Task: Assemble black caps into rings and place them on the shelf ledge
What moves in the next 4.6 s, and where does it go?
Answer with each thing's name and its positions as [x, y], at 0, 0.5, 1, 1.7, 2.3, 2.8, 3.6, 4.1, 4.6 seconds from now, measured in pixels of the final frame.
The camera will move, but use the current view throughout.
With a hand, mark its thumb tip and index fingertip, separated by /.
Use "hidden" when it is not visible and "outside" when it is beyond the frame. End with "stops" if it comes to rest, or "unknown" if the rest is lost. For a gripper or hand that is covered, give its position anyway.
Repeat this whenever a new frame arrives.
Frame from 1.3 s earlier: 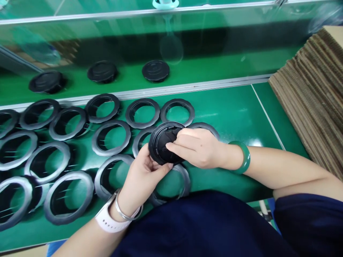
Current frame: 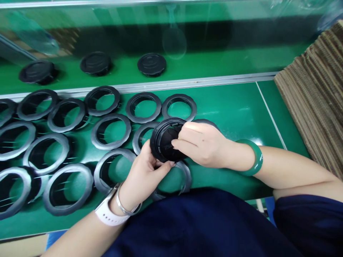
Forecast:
black plastic ring: [168, 141] [169, 141] [171, 141] [171, 142] [170, 142] [171, 142] [172, 153] [168, 152] [166, 157]
black round cap: [170, 142] [171, 142] [173, 142] [172, 143] [171, 143] [173, 143] [173, 156] [168, 154] [166, 160]
left hand: [175, 161]/[164, 141] [175, 160]/[162, 143] [176, 160]/[164, 142] [176, 160]/[164, 143] [175, 160]/[162, 146] [176, 161]/[164, 144] [173, 165]/[157, 138] [161, 152]/[156, 139] [165, 156]/[158, 146]
right hand: [180, 144]/[181, 147] [178, 143]/[179, 146] [175, 145]/[176, 144] [180, 142]/[173, 145] [176, 144]/[164, 135] [175, 143]/[166, 140] [172, 138]/[175, 132] [172, 155]/[167, 133] [175, 153]/[169, 135]

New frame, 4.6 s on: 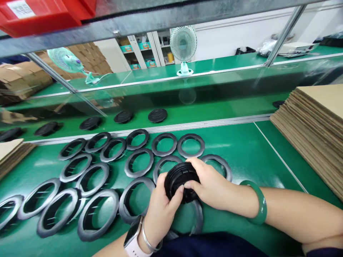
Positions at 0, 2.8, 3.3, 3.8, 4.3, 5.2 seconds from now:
black plastic ring: [182, 183] [190, 114] stops
black round cap: [183, 185] [190, 112] stops
black plastic ring: [168, 171] [182, 172] [186, 172] [187, 172] [189, 173] [185, 173]
black round cap: hidden hidden hidden [241, 107] [185, 164] [188, 172]
left hand: [180, 185]/[175, 176] [177, 181]/[177, 178] [178, 187]/[180, 172] [179, 184]/[181, 175] [192, 191]/[187, 182] [193, 188]/[183, 169]

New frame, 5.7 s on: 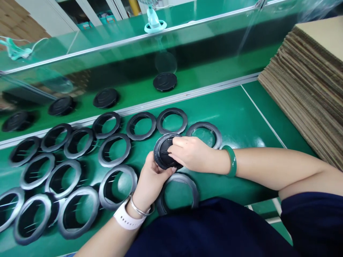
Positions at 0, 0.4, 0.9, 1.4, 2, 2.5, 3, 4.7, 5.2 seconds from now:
black plastic ring: [169, 152] [170, 152] [169, 151] [168, 150] [170, 152] [168, 152] [170, 158] [167, 152] [201, 84]
black round cap: [170, 153] [170, 153] [170, 152] [170, 151] [170, 152] [168, 153] [171, 160] [167, 152] [201, 82]
left hand: [178, 166]/[166, 153] [177, 167]/[165, 153] [179, 167]/[165, 153] [179, 165]/[165, 152] [177, 167]/[164, 154] [175, 170]/[156, 150] [169, 168]/[158, 151] unknown
right hand: [172, 154]/[174, 153] [173, 154]/[176, 156] [172, 155]/[173, 155] [174, 152]/[171, 151] [174, 154]/[167, 149] [173, 138]/[169, 134] [170, 146]/[172, 142] [169, 142]/[171, 140] [212, 80]/[209, 83]

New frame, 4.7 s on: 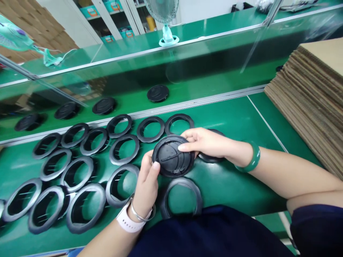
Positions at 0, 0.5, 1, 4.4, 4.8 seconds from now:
black plastic ring: [173, 156] [208, 92] [215, 91] [199, 84] [199, 84]
black round cap: [173, 155] [208, 91] [215, 90] [199, 82] [199, 82]
black plastic ring: [181, 200] [183, 197] [188, 165] hidden [180, 158]
black round cap: hidden hidden hidden [236, 77] [220, 81]
right hand: [177, 146]/[179, 143] [219, 90]/[217, 93] [223, 86]/[221, 89] [237, 72]/[240, 71] [220, 77]/[219, 80]

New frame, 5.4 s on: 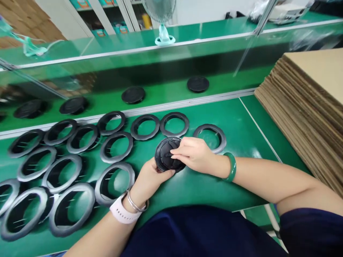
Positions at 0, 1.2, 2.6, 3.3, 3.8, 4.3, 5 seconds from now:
black plastic ring: [170, 155] [172, 154] [175, 154] [174, 155] [174, 160] [174, 160] [172, 162]
black round cap: [171, 155] [172, 155] [175, 154] [174, 156] [174, 161] [174, 161] [172, 163]
left hand: [176, 170]/[173, 159] [175, 170]/[169, 157] [176, 170]/[169, 159] [175, 171]/[166, 152] [173, 166]/[169, 151] [172, 163]/[169, 154] [170, 165]/[165, 158]
right hand: [174, 154]/[173, 152] [176, 158]/[175, 156] [179, 154]/[171, 150] [179, 147]/[174, 139] [177, 150]/[179, 148] [178, 149]/[180, 148] [174, 164]/[173, 150]

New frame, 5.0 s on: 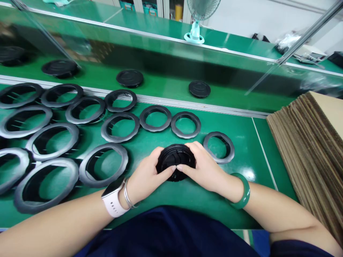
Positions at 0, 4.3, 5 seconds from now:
black plastic ring: [176, 162] [227, 96] [227, 96]
black round cap: [176, 163] [227, 94] [227, 94]
black plastic ring: [103, 165] [103, 165] [185, 158]
black plastic ring: [47, 184] [51, 184] [149, 157]
left hand: [174, 165]/[170, 156] [95, 200]/[82, 180] [174, 182]/[175, 164]

